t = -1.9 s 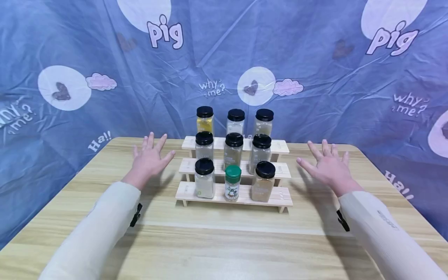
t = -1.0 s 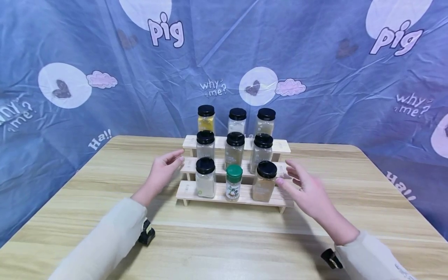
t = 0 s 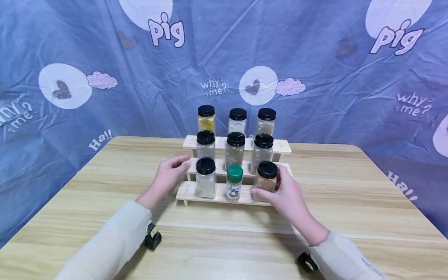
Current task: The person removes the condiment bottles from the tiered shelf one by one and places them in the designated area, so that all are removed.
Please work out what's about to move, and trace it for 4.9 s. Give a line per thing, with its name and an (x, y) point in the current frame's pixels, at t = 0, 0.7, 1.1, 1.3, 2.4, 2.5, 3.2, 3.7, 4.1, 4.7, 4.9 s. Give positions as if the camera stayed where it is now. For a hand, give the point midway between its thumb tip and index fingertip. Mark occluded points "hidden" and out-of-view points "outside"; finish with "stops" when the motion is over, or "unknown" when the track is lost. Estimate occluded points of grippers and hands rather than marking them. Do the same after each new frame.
black-lidded jar of brown spice: (265, 181) (265, 182) (268, 181) (270, 181) (294, 168) (298, 166) (316, 152) (311, 154) (309, 157) (306, 161) (305, 163)
right hand: (266, 181) (266, 181) (267, 181) (270, 181) (296, 165) (301, 163) (319, 149) (316, 149) (312, 156) (309, 163) (308, 164)

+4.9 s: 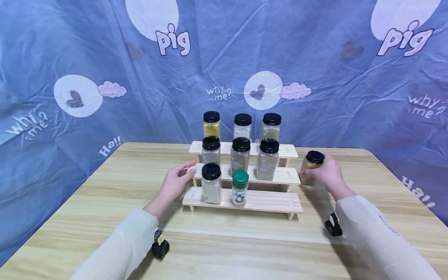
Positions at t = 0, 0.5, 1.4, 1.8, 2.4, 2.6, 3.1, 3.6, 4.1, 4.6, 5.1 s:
small green-capped shaker: (240, 189) (240, 189) (240, 189) (240, 189) (240, 189) (240, 189) (240, 189) (240, 188) (240, 188) (245, 183) (256, 175)
right hand: (315, 168) (316, 159) (296, 137) (271, 158) (251, 178) (249, 182) (241, 193) (239, 196) (239, 196) (243, 191) (253, 183)

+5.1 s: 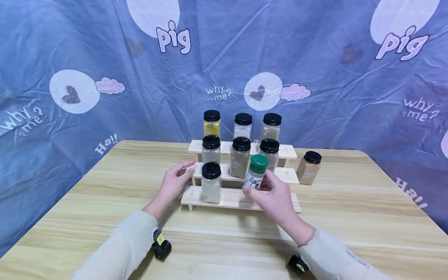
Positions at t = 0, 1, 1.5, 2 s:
small green-capped shaker: (255, 174) (298, 163) (320, 162) (333, 160)
right hand: (253, 183) (297, 168) (318, 167) (332, 167)

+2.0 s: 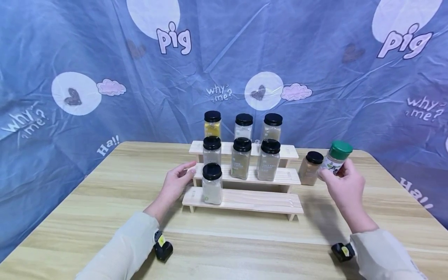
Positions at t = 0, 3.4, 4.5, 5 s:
small green-capped shaker: (335, 160) hidden (330, 169) (330, 169)

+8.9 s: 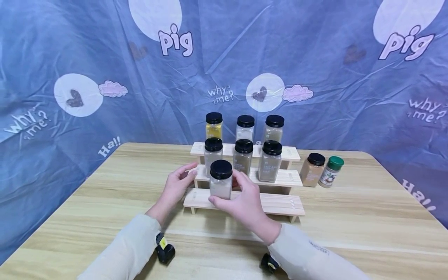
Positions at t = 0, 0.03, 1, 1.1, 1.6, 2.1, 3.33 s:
black-lidded jar of white powder: (221, 182) (221, 183) (263, 180) (268, 180) (293, 180) (321, 176) (359, 174)
right hand: (219, 186) (220, 185) (264, 183) (269, 183) (298, 181) (327, 178) (368, 173)

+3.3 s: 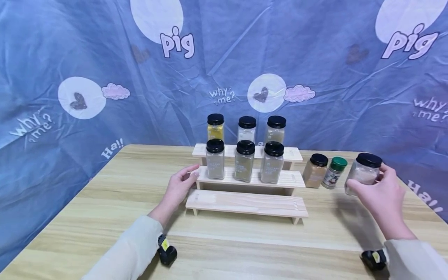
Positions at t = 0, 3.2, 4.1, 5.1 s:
right hand: (371, 174) (380, 160) (338, 145) (289, 164)

